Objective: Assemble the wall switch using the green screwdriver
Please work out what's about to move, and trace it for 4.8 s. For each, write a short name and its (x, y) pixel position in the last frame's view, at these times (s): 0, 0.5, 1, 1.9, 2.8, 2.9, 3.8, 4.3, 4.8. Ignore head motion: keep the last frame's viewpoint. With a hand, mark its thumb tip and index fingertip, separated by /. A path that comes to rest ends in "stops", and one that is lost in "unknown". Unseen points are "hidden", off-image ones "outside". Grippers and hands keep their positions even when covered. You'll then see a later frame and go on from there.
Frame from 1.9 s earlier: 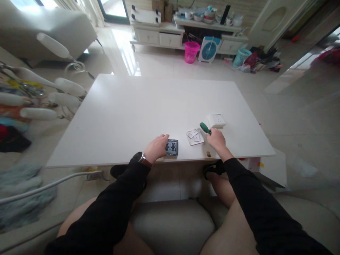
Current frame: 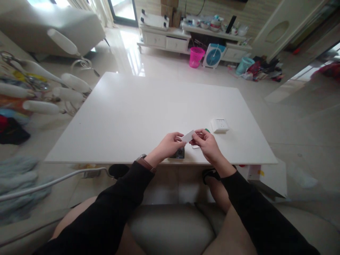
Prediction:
white rocker button: (188, 137) (183, 138) (185, 143) (180, 150) stops
left hand: (185, 142)/(186, 138) (182, 132)/(182, 132) (177, 144)/(179, 137) (169, 158)/(171, 148) stops
right hand: (192, 133)/(193, 134) (181, 147)/(186, 136) (183, 151)/(182, 137) (179, 156)/(176, 146) stops

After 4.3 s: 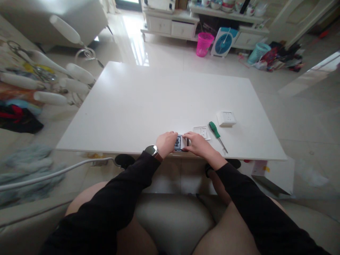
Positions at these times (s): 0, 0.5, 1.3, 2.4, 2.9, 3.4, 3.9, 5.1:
white rocker button: (203, 133) (203, 133) (203, 133) (203, 133) (203, 133) (200, 136) (201, 135) (183, 130)
left hand: (173, 150)/(175, 141) (173, 150)/(176, 141) (172, 150)/(175, 141) (172, 150)/(175, 141) (173, 150)/(175, 141) (172, 150)/(175, 142) (175, 152)/(177, 142) (182, 125)/(184, 126)
right hand: (183, 149)/(181, 140) (183, 149)/(182, 139) (183, 149)/(181, 139) (183, 149)/(181, 141) (182, 150)/(181, 139) (199, 138)/(197, 135) (199, 139)/(198, 139) (185, 135)/(189, 128)

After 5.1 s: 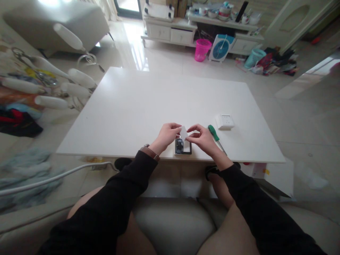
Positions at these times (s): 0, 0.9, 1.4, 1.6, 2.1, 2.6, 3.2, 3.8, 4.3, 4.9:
white rocker button: (183, 134) (183, 142) (180, 145) (180, 145) (180, 145) (180, 145) (180, 145) hidden hidden hidden
left hand: (182, 129)/(184, 130) (176, 148)/(178, 134) (177, 154)/(178, 141) (177, 153)/(178, 142) (177, 153)/(177, 143) (177, 153)/(177, 143) (177, 152)/(178, 143) (183, 148)/(187, 148) stops
right hand: (185, 138)/(189, 131) (183, 149)/(181, 137) (182, 152)/(179, 142) (181, 151)/(178, 141) (180, 151)/(179, 144) (180, 151)/(180, 145) (180, 152)/(179, 142) (198, 141)/(197, 135) (197, 146)/(193, 136) (195, 146)/(195, 144)

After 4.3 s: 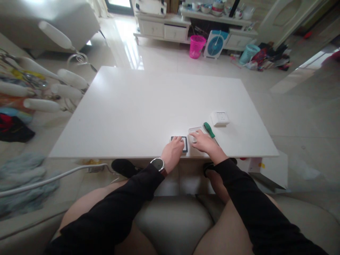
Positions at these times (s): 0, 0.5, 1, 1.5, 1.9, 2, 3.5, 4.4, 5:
white square switch frame: (197, 135) (197, 132) (190, 131) (190, 133) (193, 137) (197, 137) (183, 127) (180, 144) (180, 144)
left hand: (179, 147)/(183, 147) (178, 149)/(182, 148) (169, 137)/(172, 131) (170, 137)/(172, 132) (170, 137)/(172, 132) (170, 137)/(172, 132) (181, 130)/(176, 129) (173, 153)/(176, 141) (174, 153)/(177, 142)
right hand: (194, 143)/(189, 134) (192, 144)/(192, 142) (192, 141)/(195, 138) (195, 141)/(193, 140) (194, 142)/(192, 142) (194, 140)/(193, 140) (182, 135)/(186, 122) (184, 152)/(176, 138) (186, 152)/(181, 140)

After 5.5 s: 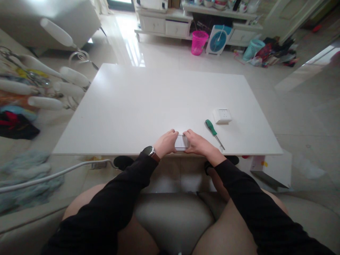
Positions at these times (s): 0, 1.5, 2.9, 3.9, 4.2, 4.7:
right hand: (186, 151)/(183, 139) (184, 152)/(182, 140) (184, 152)/(182, 139) (185, 153)/(181, 133) (188, 153)/(184, 132) (188, 153)/(185, 135)

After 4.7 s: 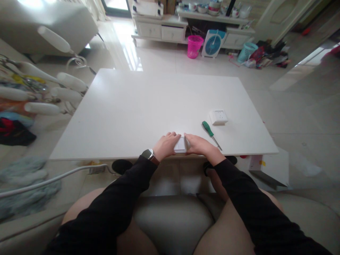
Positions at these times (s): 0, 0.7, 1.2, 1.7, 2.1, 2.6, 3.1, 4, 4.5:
wall switch base with dark face: (180, 145) (174, 143) (166, 141) (165, 140) (165, 140) (166, 139) (172, 137) (199, 125) (221, 130)
white rocker button: (182, 143) hidden hidden (168, 136) (169, 136) (171, 136) (174, 135) (202, 122) (224, 127)
white rocker button: (177, 144) (170, 141) (164, 138) (163, 139) (163, 138) (166, 136) (170, 135) (197, 123) (220, 127)
white square switch frame: (180, 144) (174, 141) (166, 139) (165, 139) (165, 138) (166, 138) (172, 135) (199, 123) (222, 127)
left hand: (174, 152)/(180, 139) (176, 152)/(184, 140) (175, 152)/(177, 138) (179, 159)/(177, 142) (179, 160)/(179, 142) (174, 145)/(167, 132) (172, 140)/(167, 133) (193, 137)/(188, 124) (191, 136)/(188, 124)
right hand: (186, 155)/(182, 136) (188, 153)/(184, 136) (188, 152)/(185, 136) (187, 152)/(184, 139) (187, 152)/(184, 140) (184, 147)/(182, 136) (170, 148)/(174, 131) (196, 130)/(206, 116) (219, 133)/(230, 123)

